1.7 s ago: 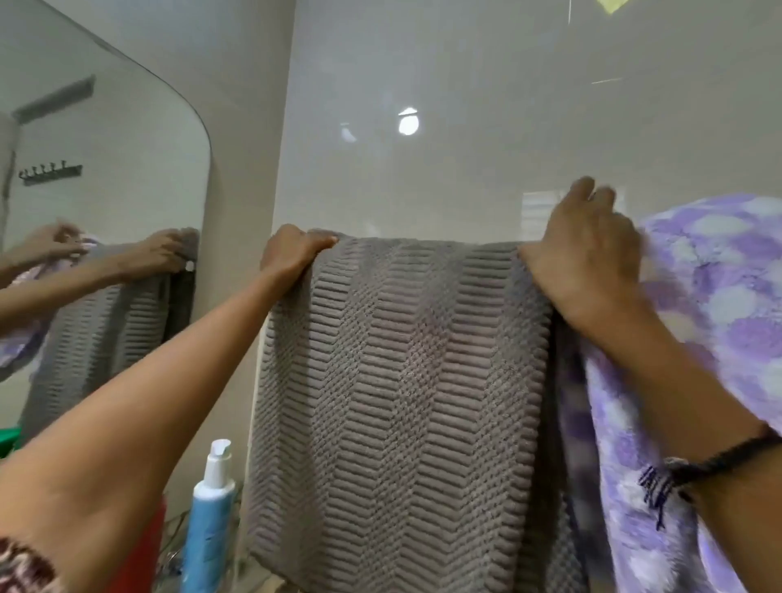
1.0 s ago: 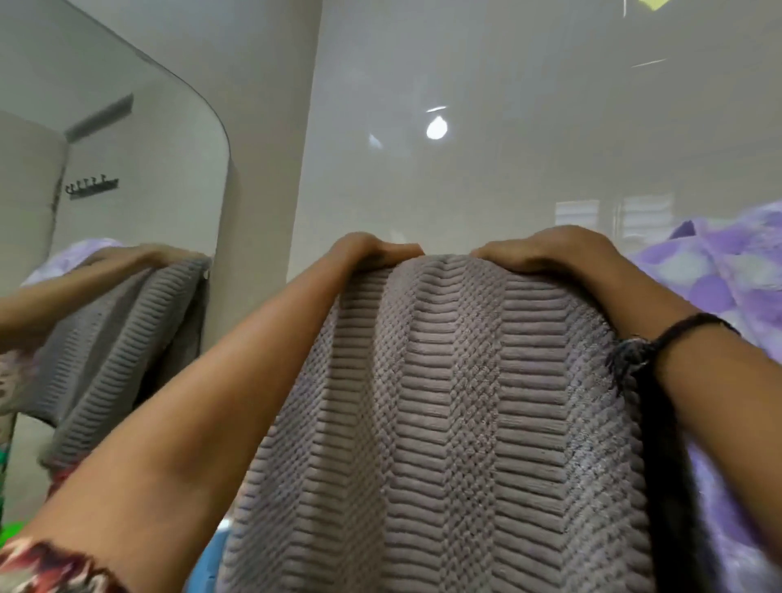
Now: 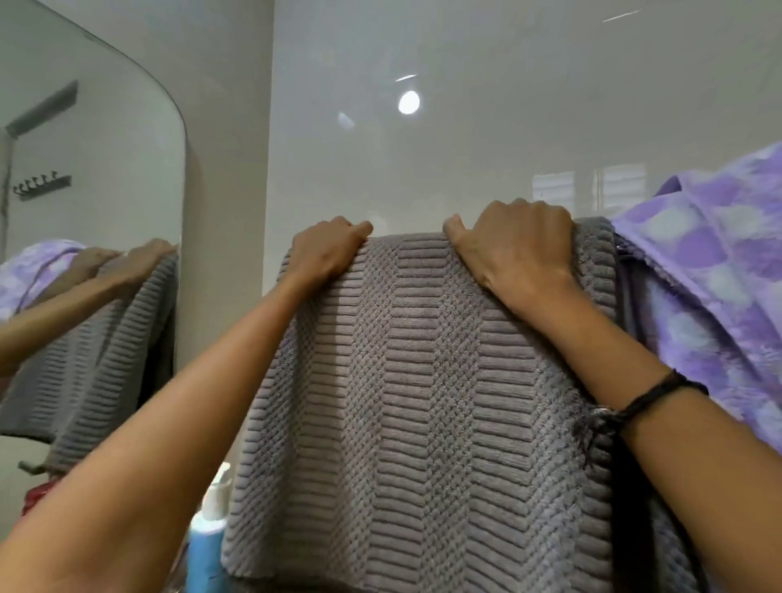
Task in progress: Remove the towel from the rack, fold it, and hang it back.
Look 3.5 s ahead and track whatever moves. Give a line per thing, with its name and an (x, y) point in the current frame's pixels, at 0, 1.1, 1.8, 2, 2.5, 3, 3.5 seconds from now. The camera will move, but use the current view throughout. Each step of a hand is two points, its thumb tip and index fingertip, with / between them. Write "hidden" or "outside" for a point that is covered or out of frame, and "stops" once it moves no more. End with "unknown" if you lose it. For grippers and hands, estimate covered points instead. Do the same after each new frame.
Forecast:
grey ribbed towel: (428, 416) (442, 412) (442, 412) (442, 412) (442, 412) (442, 412) (458, 450)
purple polka-dot towel: (709, 300) (709, 300) outside outside outside outside outside
left hand: (361, 218)/(348, 249) (467, 443)/(471, 435) outside outside outside (748, 171)/(731, 199) (544, 227)/(520, 235)
right hand: (453, 207)/(498, 254) (489, 446)/(496, 443) outside outside outside outside outside

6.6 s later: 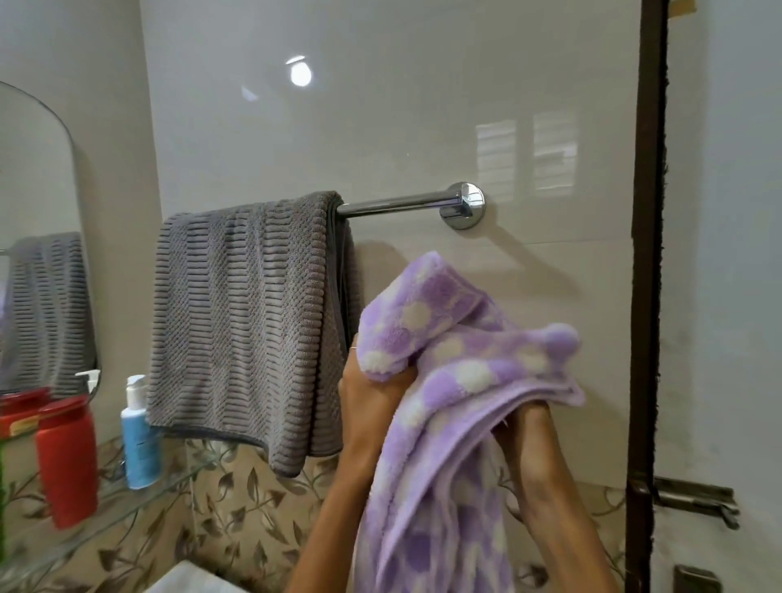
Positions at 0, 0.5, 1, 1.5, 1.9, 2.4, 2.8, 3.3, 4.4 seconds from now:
purple polka-dot towel: (446, 416) (454, 463) outside outside outside outside outside outside (400, 421)
left hand: (418, 361)/(383, 341) (391, 384)/(343, 368) (484, 461)/(484, 420) (493, 531)/(507, 510) (464, 566)/(480, 538) (430, 569)/(434, 584) outside outside (300, 389)/(246, 258)
right hand: (493, 384)/(483, 386) (502, 388)/(513, 379) (476, 480)/(456, 458) (509, 485)/(485, 489) (493, 504)/(493, 535) (498, 533)/(513, 585) outside/(425, 581) (510, 564)/(501, 537) (508, 368)/(506, 241)

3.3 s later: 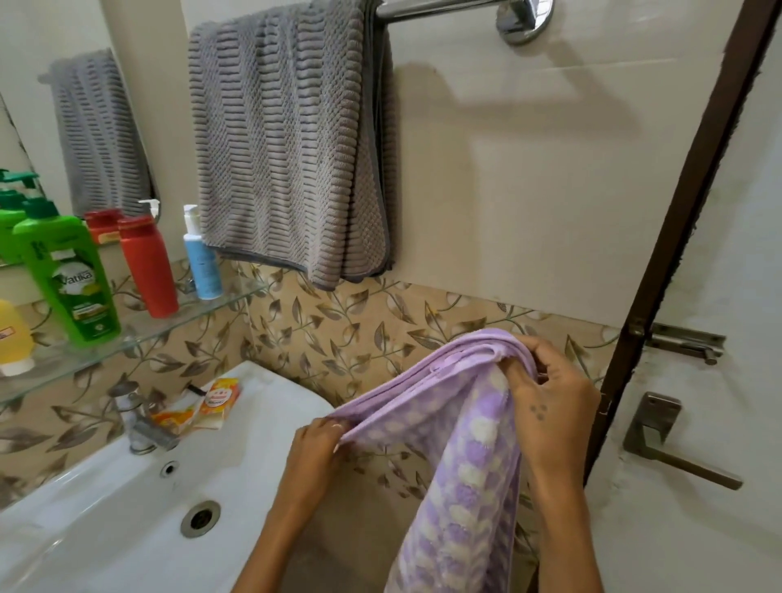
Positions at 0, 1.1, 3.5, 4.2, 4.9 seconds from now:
purple polka-dot towel: (464, 452) (424, 220) (381, 125) (349, 145) (342, 125)
left hand: (354, 436)/(351, 424) (336, 203)/(281, 44) outside/(335, 1) (286, 30)/(289, 4) outside
right hand: (501, 349)/(499, 332) (534, 181)/(562, 18) outside (400, 49)/outside outside

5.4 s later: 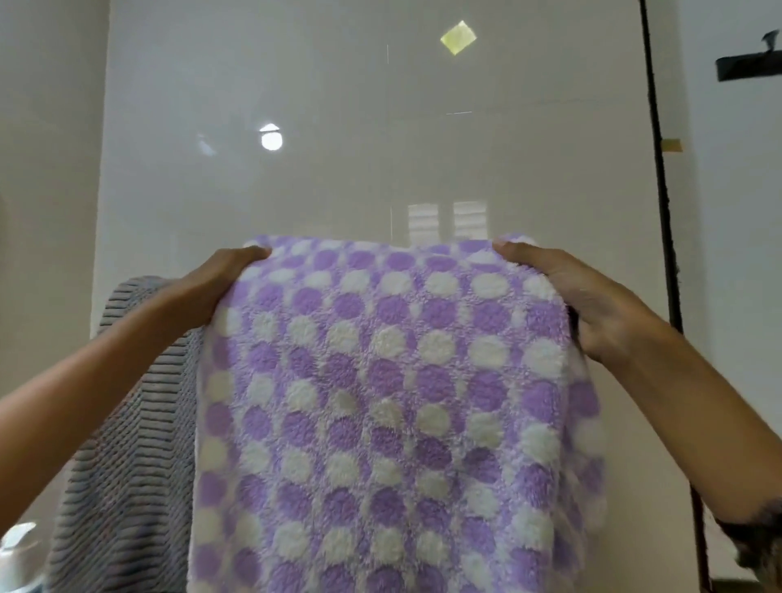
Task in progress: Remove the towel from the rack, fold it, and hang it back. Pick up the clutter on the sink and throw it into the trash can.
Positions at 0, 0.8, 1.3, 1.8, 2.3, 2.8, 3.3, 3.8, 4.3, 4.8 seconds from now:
purple polka-dot towel: (391, 416) (369, 418) (375, 430) (374, 431) (407, 417) stops
left hand: (273, 243)/(270, 264) (300, 248)/(293, 234) (340, 253)/(313, 263) (325, 245)/(309, 273) (334, 348)/(338, 301) (330, 505)/(306, 425) outside outside outside outside
right hand: (487, 252)/(479, 265) (441, 245)/(444, 251) (401, 253)/(426, 270) (417, 257)/(435, 256) (373, 359)/(384, 301) (367, 488)/(394, 395) outside/(318, 535) outside outside outside

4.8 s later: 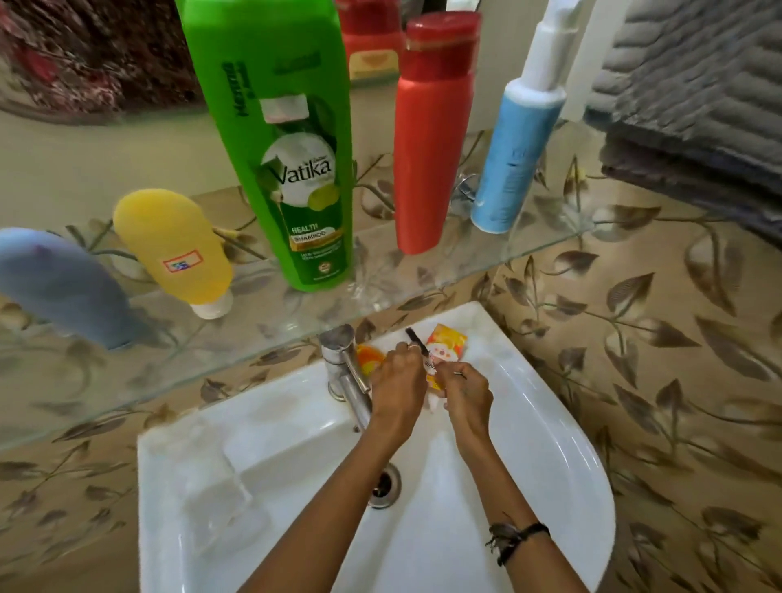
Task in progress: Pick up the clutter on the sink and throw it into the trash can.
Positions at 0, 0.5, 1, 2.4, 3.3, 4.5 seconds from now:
clear packet with black strip: (409, 346) (413, 392) (389, 476) outside hidden hidden
orange and white sachet: (445, 348) (439, 357) (446, 381) outside hidden outside
transparent plastic wrapper: (202, 483) (202, 483) (202, 483) hidden hidden outside
left hand: (410, 356)/(411, 354) (410, 386)/(416, 399) (371, 460)/(374, 475) outside outside outside
right hand: (442, 360)/(438, 367) (443, 379)/(450, 384) (437, 407)/(434, 398) outside outside outside

